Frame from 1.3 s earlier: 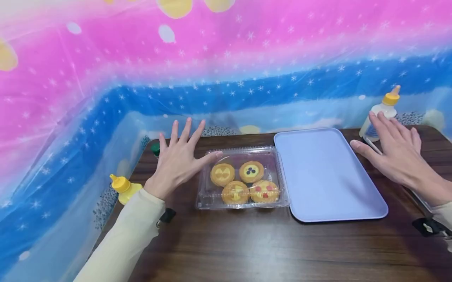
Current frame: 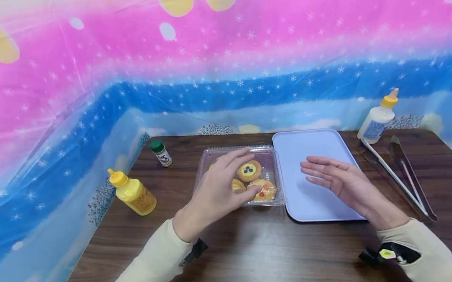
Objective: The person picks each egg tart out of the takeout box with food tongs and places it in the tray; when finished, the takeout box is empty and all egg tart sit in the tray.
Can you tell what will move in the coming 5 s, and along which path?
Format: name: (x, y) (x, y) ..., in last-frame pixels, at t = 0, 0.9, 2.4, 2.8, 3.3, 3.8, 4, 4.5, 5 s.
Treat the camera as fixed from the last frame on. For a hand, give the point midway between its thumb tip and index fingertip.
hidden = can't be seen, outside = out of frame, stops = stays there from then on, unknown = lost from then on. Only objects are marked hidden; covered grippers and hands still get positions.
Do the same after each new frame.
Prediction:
left hand: (251, 171) (271, 202) (266, 203) (266, 203) (266, 201) stops
right hand: (306, 161) (283, 192) (278, 199) stops

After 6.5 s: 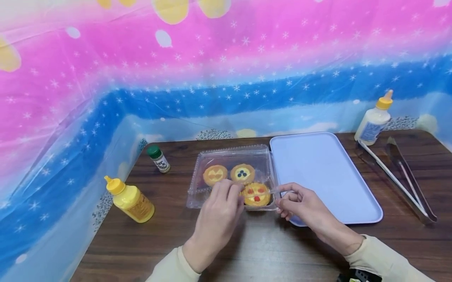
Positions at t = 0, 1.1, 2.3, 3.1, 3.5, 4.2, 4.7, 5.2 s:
left hand: (235, 189) (197, 189) (190, 191) (185, 169) (181, 148) (186, 128) (193, 122) (198, 137)
right hand: (269, 193) (271, 193) (271, 191) (269, 189) (270, 194) (274, 201) (276, 205) (278, 207)

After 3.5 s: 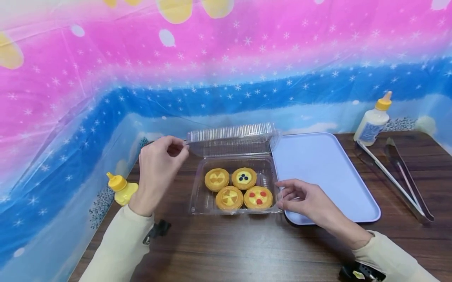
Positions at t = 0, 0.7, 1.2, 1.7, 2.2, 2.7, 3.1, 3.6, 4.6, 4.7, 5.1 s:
clear plastic takeout box: (234, 174) (237, 174) (238, 175) (239, 179) (237, 182) stops
left hand: (183, 146) (188, 126) (194, 120) (199, 135) (200, 143) (201, 146) (201, 147) (200, 148) (198, 168) stops
right hand: (270, 192) (274, 199) (276, 203) (277, 205) (275, 203) stops

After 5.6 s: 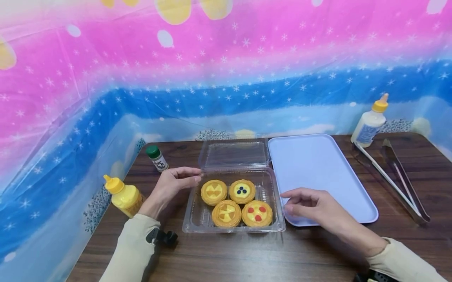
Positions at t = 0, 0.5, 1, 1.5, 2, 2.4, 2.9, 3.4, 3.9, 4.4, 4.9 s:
metal food tongs: (394, 180) (394, 180) (394, 180) (394, 180) (392, 178) (392, 175) (395, 164) (382, 151) (344, 150) (297, 159) (262, 172)
right hand: (279, 198) (330, 162) (374, 153) (389, 166) (386, 176) (390, 176) (396, 170) (390, 161) (357, 158) (312, 166) (274, 177)

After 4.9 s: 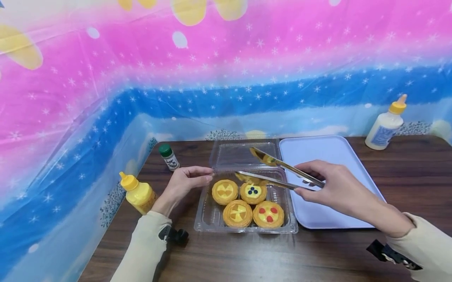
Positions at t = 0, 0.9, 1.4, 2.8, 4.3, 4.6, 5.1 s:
metal food tongs: (281, 174) (254, 189) (250, 190) (247, 192) (259, 175) (266, 168) (280, 152)
egg tart with yellow fruit pieces: (225, 192) (225, 192) (225, 192) (225, 191) (233, 172) (240, 164) (255, 147)
right hand: (287, 179) (257, 190) (254, 191) (252, 195) (266, 180) (272, 175) (285, 162)

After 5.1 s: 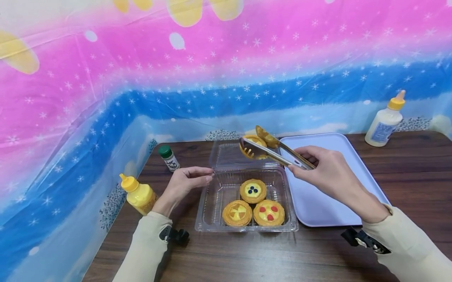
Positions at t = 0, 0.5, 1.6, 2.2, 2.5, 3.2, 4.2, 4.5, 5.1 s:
metal food tongs: (278, 150) (291, 138) (309, 135) (310, 139) (310, 140) (310, 143) (296, 150) (286, 167) (278, 186)
egg tart with yellow fruit pieces: (254, 146) (269, 132) (291, 130) (293, 135) (294, 137) stops
right hand: (284, 160) (296, 147) (311, 143) (312, 147) (312, 149) (312, 150) (302, 157) (292, 175) (284, 192)

